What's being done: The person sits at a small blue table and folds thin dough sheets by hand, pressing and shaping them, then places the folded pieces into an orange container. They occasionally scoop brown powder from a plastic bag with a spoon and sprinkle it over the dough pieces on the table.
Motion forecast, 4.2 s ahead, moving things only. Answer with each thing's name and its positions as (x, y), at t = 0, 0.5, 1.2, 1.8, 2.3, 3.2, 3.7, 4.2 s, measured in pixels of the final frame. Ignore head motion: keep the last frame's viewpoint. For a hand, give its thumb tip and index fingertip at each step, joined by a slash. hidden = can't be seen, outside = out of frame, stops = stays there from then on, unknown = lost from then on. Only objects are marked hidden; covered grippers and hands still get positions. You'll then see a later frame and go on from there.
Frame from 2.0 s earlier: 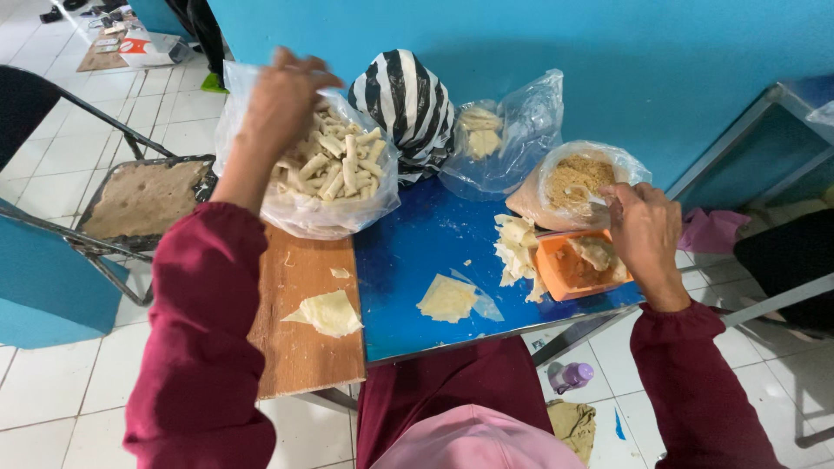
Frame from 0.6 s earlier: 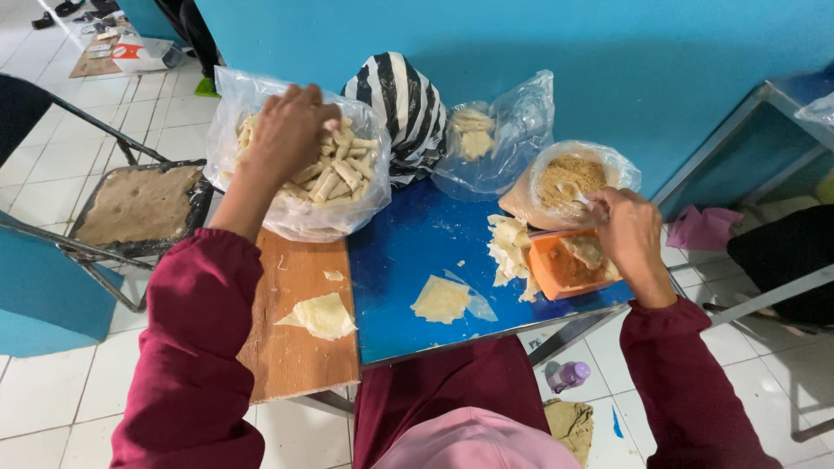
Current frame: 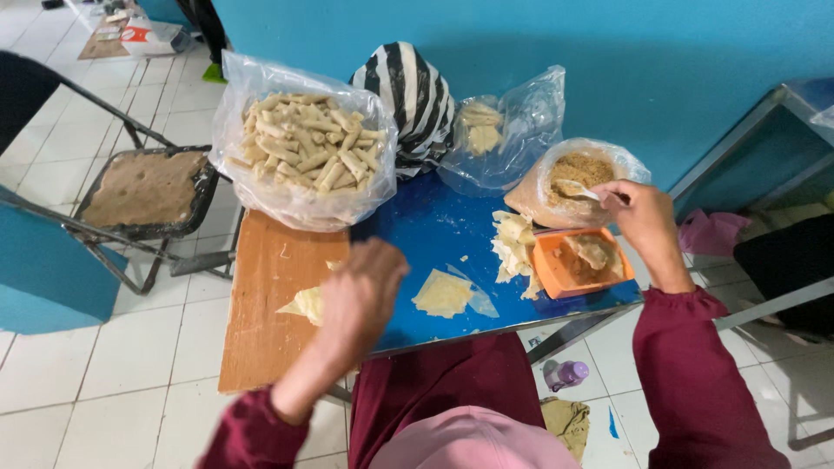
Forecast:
white plastic spoon: (582, 191) (481, 270) (461, 294) (551, 223) (566, 212) (594, 190) stops
left hand: (402, 271)/(397, 269) (434, 317)/(417, 304) (429, 308)/(424, 304) (444, 317)/(434, 297) (441, 312)/(437, 296) (448, 318)/(440, 299) (450, 324)/(441, 299) (437, 292)/(437, 293)
right hand: (597, 194)/(594, 186) (502, 270)/(494, 266) (477, 292)/(475, 288) (568, 228)/(564, 220) (580, 197)/(577, 187) (471, 294)/(470, 287) (469, 309)/(455, 292) (456, 291)/(453, 284)

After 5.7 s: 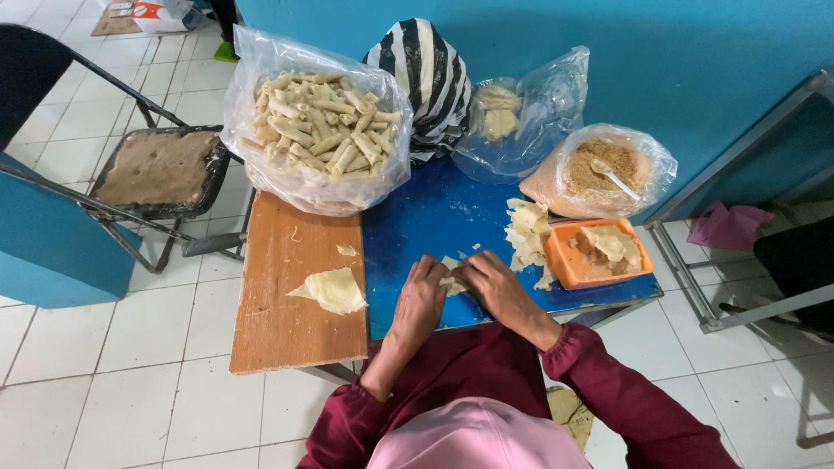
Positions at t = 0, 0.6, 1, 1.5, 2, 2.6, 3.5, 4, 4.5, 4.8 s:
clear plastic bag of dough rolls: (321, 126) (321, 126) (321, 126) (321, 126) (329, 124) (334, 126) (303, 86) (324, 108) stops
thin dough sheet: (452, 275) (446, 264) (446, 263) (362, 76) hidden hidden hidden hidden hidden hidden
left hand: (444, 286)/(446, 272) (443, 286)/(431, 272) (447, 286)/(435, 273) (449, 287)/(441, 274) (459, 304)/(455, 283) (261, 136)/(254, 146) (337, 101)/(271, 36) (369, 194)/(336, 145) (335, 195)/(323, 144) (276, 144)/(263, 143)
right hand: (467, 285)/(458, 272) (465, 266)/(441, 246) (460, 267)/(446, 254) (366, 71)/(357, 56) (360, 11)/(350, 8) (391, 110)/(387, 65) outside (374, 64)/(356, 43) (343, 97)/(328, 77) (377, 61)/(354, 41)

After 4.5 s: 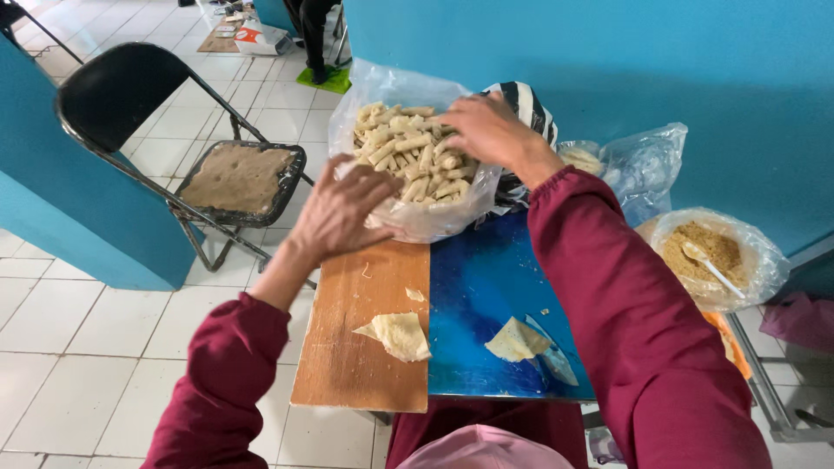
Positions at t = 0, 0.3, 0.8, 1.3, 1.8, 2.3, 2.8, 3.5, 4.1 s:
white plastic spoon: (711, 268) (711, 268) (711, 268) (693, 252) (708, 262) (713, 262) (549, 337) (542, 348) hidden
left hand: (405, 233)/(402, 184) (359, 178)/(347, 176) (469, 334)/(468, 317) (480, 332)/(473, 325) (508, 324)/(504, 311) (479, 343)/(473, 319) (478, 352)/(472, 324) (489, 349)/(484, 324) (496, 357)/(495, 343)
right hand: (429, 143)/(418, 123) (471, 116)/(453, 96) (607, 286)/(598, 269) (702, 272)/(708, 258) (727, 269)/(724, 263) (743, 275)/(735, 263) (583, 346)/(571, 334) (581, 358)/(568, 345) (717, 263)/(718, 245)

